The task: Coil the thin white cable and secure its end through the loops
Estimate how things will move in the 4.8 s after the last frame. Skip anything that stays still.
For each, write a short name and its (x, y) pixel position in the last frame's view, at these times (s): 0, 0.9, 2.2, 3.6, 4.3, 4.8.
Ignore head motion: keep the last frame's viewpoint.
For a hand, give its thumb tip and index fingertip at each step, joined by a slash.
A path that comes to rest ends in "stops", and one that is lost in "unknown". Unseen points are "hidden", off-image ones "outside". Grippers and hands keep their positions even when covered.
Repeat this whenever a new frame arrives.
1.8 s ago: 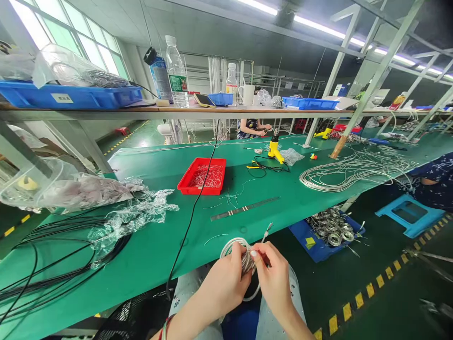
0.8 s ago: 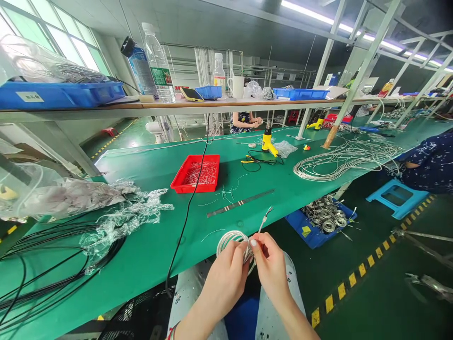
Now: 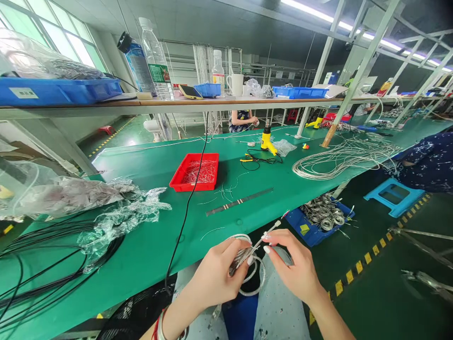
coiled thin white cable: (246, 263) (246, 283) (237, 248) (237, 255) (236, 288) (234, 265)
left hand: (246, 260)/(252, 251) (250, 267)/(253, 264) (244, 249)/(249, 241) (241, 254)/(246, 243) (237, 280)/(242, 269) (237, 260)/(241, 250)
right hand: (270, 249)/(265, 244) (264, 256)/(259, 256) (257, 242)/(252, 242) (253, 247)/(250, 247) (252, 270)/(244, 267) (247, 252)/(245, 255)

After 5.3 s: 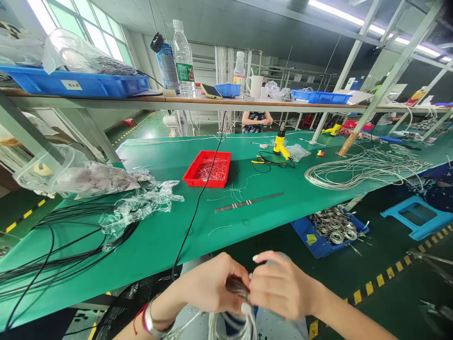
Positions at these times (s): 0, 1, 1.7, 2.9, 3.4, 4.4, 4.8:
coiled thin white cable: (235, 309) (244, 284) (236, 260) (240, 295) (240, 288) (230, 253) (223, 259)
left hand: (250, 317)/(248, 304) (243, 272)/(249, 265) (243, 258)/(248, 248) (252, 281)/(253, 270) (250, 277)/(251, 255) (233, 268)/(232, 237) (226, 280)/(226, 251)
right hand: (260, 293)/(253, 300) (255, 264)/(250, 267) (252, 257)/(250, 257) (258, 275)/(244, 267) (248, 296)/(242, 263) (235, 242)/(233, 249) (225, 242)/(223, 263)

